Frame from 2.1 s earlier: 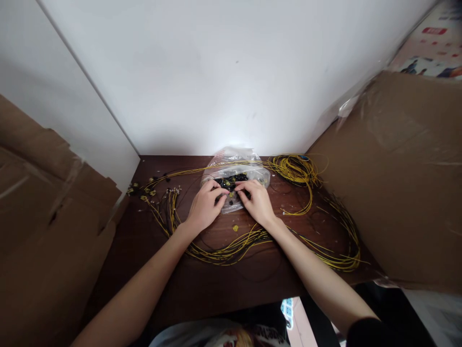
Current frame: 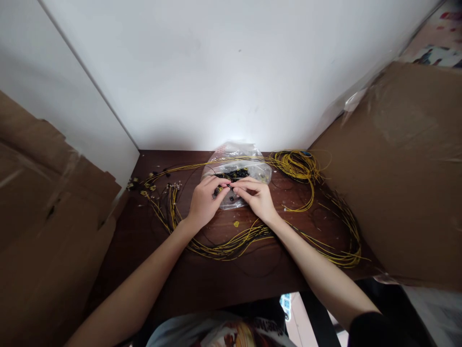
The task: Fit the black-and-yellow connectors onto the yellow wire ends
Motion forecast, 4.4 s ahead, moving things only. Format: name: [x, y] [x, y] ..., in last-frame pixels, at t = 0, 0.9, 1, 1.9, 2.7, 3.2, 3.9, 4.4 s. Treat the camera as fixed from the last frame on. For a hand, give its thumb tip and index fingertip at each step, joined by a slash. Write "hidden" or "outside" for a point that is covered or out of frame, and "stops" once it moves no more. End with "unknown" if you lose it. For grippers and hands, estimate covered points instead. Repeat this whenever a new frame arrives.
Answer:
right hand: [235, 189]/[230, 186] [236, 190]/[238, 183] [237, 190]/[239, 183] [235, 193]/[236, 186] [236, 190]/[234, 187] [235, 192]/[236, 187] [236, 190]/[236, 192] [237, 187]/[237, 188]

